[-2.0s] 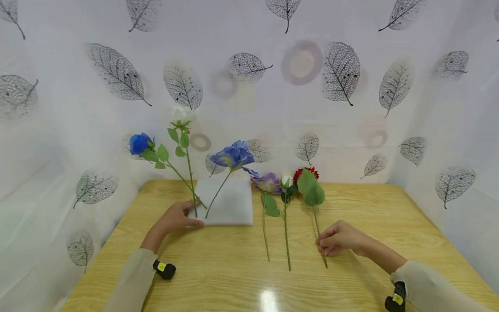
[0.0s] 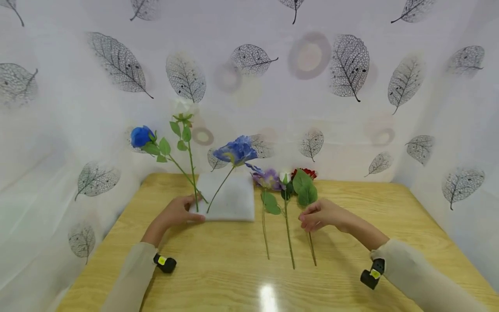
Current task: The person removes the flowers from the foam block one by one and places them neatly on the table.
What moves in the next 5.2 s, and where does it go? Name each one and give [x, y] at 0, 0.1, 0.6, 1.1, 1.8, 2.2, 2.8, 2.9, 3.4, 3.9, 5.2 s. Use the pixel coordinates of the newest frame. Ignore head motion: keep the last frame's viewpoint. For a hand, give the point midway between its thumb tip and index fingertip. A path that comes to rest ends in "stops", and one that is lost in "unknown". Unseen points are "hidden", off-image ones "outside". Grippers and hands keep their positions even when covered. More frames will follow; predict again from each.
wide blue-violet flower: [235, 161] [235, 161] [235, 161] [235, 161] [236, 162] [233, 161] [232, 163] [233, 163] [240, 159] [251, 156] [301, 154]
right hand: [300, 220] [292, 216] [244, 199] [219, 197] [213, 198] [213, 195] [210, 195] [210, 195] [217, 191] [230, 191] [293, 194]

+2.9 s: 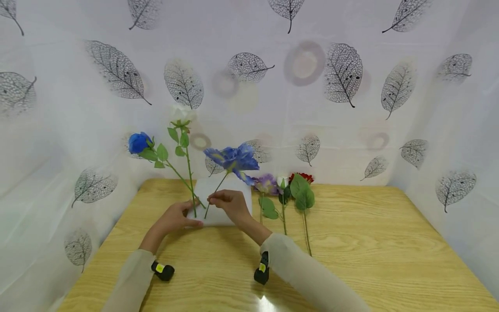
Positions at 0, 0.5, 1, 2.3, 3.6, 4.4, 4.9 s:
wide blue-violet flower: [231, 167] [238, 163] [248, 160] [298, 159] [337, 177] [331, 185] [325, 188]
right hand: [208, 199] [215, 195] [228, 196] [291, 198] [335, 211] [332, 217] [325, 219]

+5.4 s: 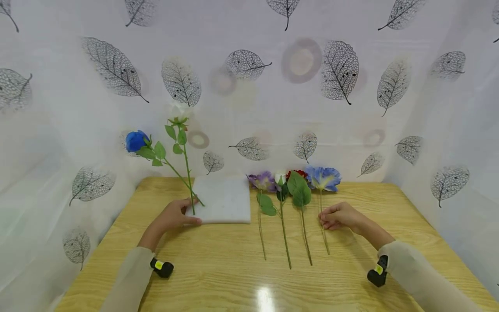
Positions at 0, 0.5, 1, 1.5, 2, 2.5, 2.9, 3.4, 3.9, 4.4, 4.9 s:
blue rose: [154, 153] [154, 153] [154, 153] [154, 153] [154, 153] [154, 153] [154, 153] [154, 153] [154, 154] [163, 149] [176, 144]
right hand: [320, 218] [318, 220] [319, 219] [322, 214] [292, 191] [238, 184] [212, 180] [197, 179] [188, 183] [187, 183] [192, 182]

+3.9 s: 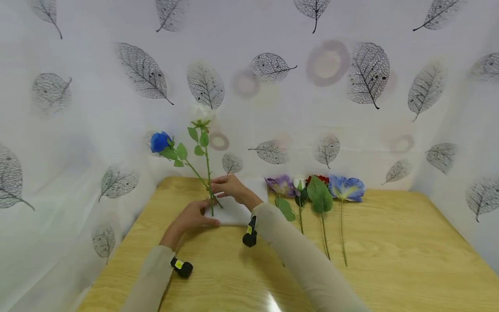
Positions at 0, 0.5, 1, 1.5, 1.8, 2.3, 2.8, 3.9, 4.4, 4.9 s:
blue rose: [177, 155] [185, 150] [198, 145] [206, 144] [216, 143] [211, 145] [178, 166] [218, 139] [207, 141] [210, 161]
open white rose: [206, 146] [206, 146] [212, 147] [220, 148] [225, 150] [219, 148] [185, 158] [226, 150] stops
right hand: [208, 184] [207, 184] [212, 183] [215, 185] [219, 185] [217, 189] [204, 193] [215, 179] [217, 179] [230, 184]

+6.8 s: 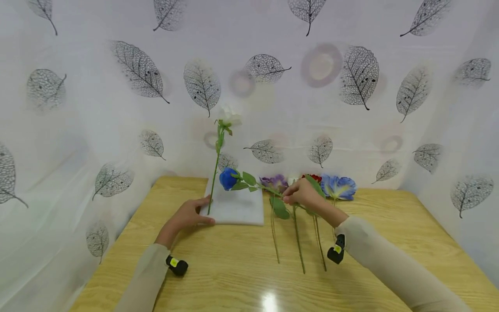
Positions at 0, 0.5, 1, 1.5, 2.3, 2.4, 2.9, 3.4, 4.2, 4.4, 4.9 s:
blue rose: [249, 184] [268, 188] [288, 191] [304, 191] [331, 189] [334, 188] [352, 183] [368, 183] [374, 197] [372, 197] hidden
right hand: [282, 198] [301, 201] [323, 205] [341, 210] [367, 211] [369, 212] [381, 216] [393, 220] [391, 230] [387, 232] unknown

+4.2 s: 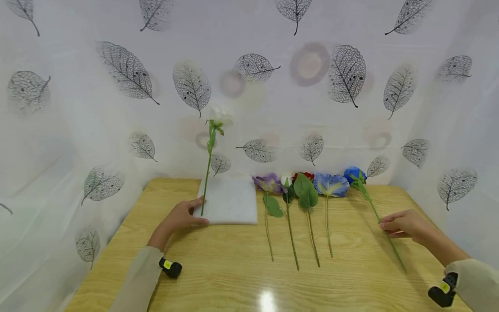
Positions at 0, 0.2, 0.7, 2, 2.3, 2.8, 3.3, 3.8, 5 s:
blue rose: [364, 192] [362, 193] hidden [346, 200] stops

